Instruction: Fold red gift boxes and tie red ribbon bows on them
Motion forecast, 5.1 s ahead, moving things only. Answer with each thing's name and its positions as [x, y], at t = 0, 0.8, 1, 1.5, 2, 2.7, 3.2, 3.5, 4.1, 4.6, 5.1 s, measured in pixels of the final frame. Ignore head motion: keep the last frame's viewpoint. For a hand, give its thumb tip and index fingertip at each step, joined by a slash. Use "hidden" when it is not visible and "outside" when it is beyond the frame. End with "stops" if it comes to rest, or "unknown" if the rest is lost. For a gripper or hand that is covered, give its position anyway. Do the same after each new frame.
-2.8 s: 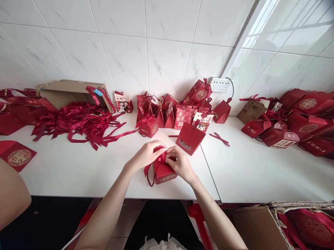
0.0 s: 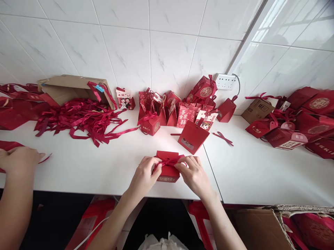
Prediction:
left hand: [159, 164]/[159, 168] [160, 166]/[159, 171] [158, 165]/[158, 170] [156, 162]/[153, 169] [157, 160]/[155, 167] [158, 166]/[168, 163] [159, 165]/[169, 163] [159, 166]/[169, 163] [159, 166]/[172, 161] [160, 161]/[155, 168] [159, 161]/[154, 169]
right hand: [181, 165]/[175, 167] [171, 163]/[177, 171] [171, 163]/[176, 170] [175, 161]/[179, 168] [175, 150]/[178, 153] [164, 148]/[167, 150] [183, 164]/[190, 172] [178, 147]/[179, 151] [182, 157]/[185, 161] [175, 165]/[181, 172] [180, 161]/[185, 170]

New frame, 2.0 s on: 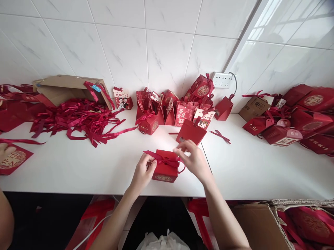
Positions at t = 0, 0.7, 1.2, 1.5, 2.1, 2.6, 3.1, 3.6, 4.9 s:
left hand: [155, 160]/[153, 166] [157, 165]/[167, 162] [157, 164]/[168, 162] [157, 165]/[167, 162] [157, 165]/[170, 160] [158, 160]/[154, 167] [158, 160]/[153, 168] [156, 159]/[152, 168] [157, 169]/[155, 158]
right hand: [173, 149]/[176, 151] [162, 147]/[166, 150] [181, 163]/[188, 170] [176, 146]/[177, 150] [180, 155]/[183, 160] [173, 164]/[179, 170] [178, 160]/[183, 168] [180, 163]/[185, 170] [174, 173]/[179, 179]

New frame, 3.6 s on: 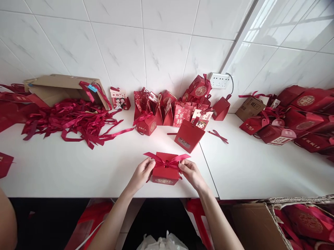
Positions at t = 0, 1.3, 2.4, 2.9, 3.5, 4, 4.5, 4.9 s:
left hand: [155, 160]/[151, 170] [156, 170]/[153, 159] [161, 163]/[162, 165] stops
right hand: [179, 163]/[184, 171] [173, 174]/[178, 180] [177, 181]/[176, 187] [176, 179]/[174, 188] [174, 173]/[179, 187] [175, 181]/[180, 191] [176, 184]/[179, 189] [179, 186]/[181, 190]

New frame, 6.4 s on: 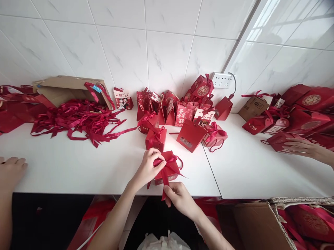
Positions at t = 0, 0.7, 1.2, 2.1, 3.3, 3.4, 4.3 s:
red gift box with gold emblem, cord handles and ribbon bow: [167, 167] [164, 167] [164, 167] [168, 167] [303, 215] [296, 216] hidden
left hand: [164, 161]/[164, 163] [151, 155]/[150, 158] [153, 160]/[150, 170] [159, 165]/[159, 165] [204, 188]/[219, 184] [201, 184]/[218, 183] [205, 184]/[217, 182]
right hand: [161, 183]/[164, 202] [192, 169]/[193, 177] [173, 155]/[178, 164] [170, 178]/[178, 150] [325, 226]/[292, 210] outside/[297, 217] unknown

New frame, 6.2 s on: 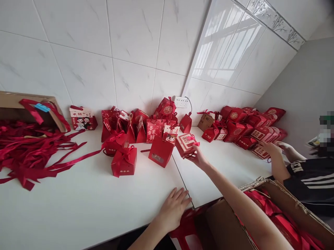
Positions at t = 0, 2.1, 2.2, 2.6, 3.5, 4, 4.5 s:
red gift box with gold lettering and ribbon bow: [124, 161] [124, 161] [124, 161] [142, 158] [168, 190] [171, 189] [171, 188]
left hand: [181, 214]/[191, 199] [177, 207]/[192, 198] [179, 210]/[192, 199] [184, 214]/[193, 199] [158, 174]/[157, 177] [165, 175]/[158, 183] [162, 177]/[155, 186]

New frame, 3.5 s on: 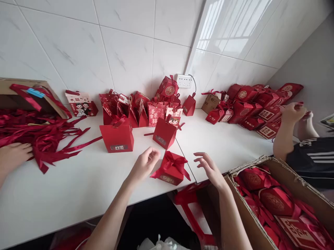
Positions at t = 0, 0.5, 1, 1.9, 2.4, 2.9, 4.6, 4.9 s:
red gift box with gold lettering and ribbon bow: [172, 169] [174, 168] [175, 167] [236, 180] [264, 187] hidden hidden hidden
red tapered gift box with window and ribbon loop: [164, 134] [164, 134] [164, 134] [164, 134] [164, 134] [164, 134] [180, 175] [196, 176]
left hand: [161, 155]/[160, 158] [168, 155]/[161, 163] [166, 158]/[159, 166] [168, 168]/[164, 175] [169, 169]/[164, 175] [168, 170]/[165, 177] [181, 196]/[168, 167] [191, 199]/[191, 182]
right hand: [195, 160]/[190, 157] [184, 156]/[187, 167] [185, 158]/[186, 166] [259, 179]/[244, 174] [258, 189]/[275, 185] [237, 165]/[243, 164] [206, 146]/[196, 144] [224, 154]/[224, 163]

